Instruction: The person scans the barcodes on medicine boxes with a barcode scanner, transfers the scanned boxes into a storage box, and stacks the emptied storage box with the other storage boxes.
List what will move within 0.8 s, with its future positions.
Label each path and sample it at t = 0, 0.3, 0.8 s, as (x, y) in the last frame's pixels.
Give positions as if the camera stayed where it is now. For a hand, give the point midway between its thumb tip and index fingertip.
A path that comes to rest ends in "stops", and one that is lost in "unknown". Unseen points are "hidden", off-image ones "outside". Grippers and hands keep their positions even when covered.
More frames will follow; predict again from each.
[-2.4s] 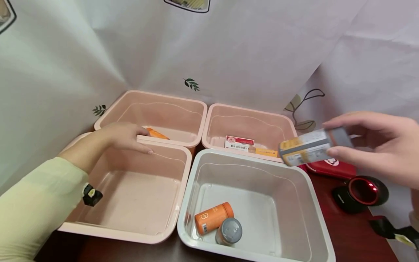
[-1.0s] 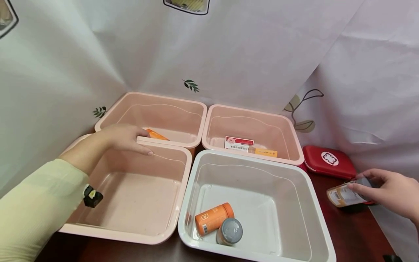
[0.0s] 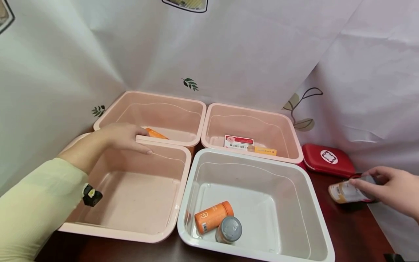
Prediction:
gray bottle with white and yellow label: (353, 190) (353, 163) hidden
right hand: (361, 180) (359, 149) unknown

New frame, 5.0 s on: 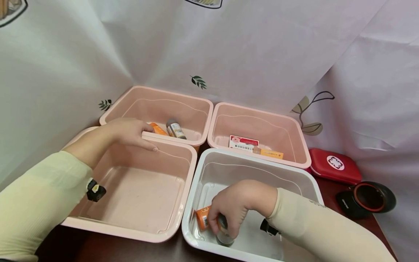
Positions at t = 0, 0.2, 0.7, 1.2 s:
gray bottle with white and yellow label: (225, 230) (225, 229) (223, 196) hidden
right hand: (228, 238) (228, 236) (226, 190) unknown

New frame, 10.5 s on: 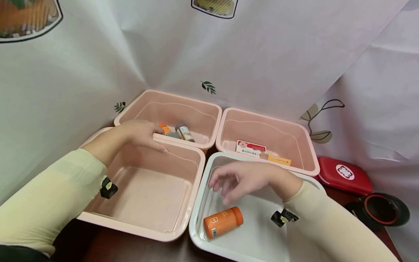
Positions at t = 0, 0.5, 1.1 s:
orange medicine bottle: (223, 222) (224, 223) (224, 209)
right hand: (215, 198) (230, 228) (233, 213)

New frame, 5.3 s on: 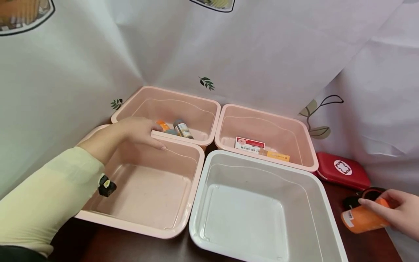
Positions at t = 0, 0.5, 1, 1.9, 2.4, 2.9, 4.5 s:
orange medicine bottle: (368, 216) (366, 220) (369, 215) (374, 200) (378, 174) hidden (364, 146)
right hand: (374, 203) (370, 207) (375, 205) (389, 190) (390, 183) unknown

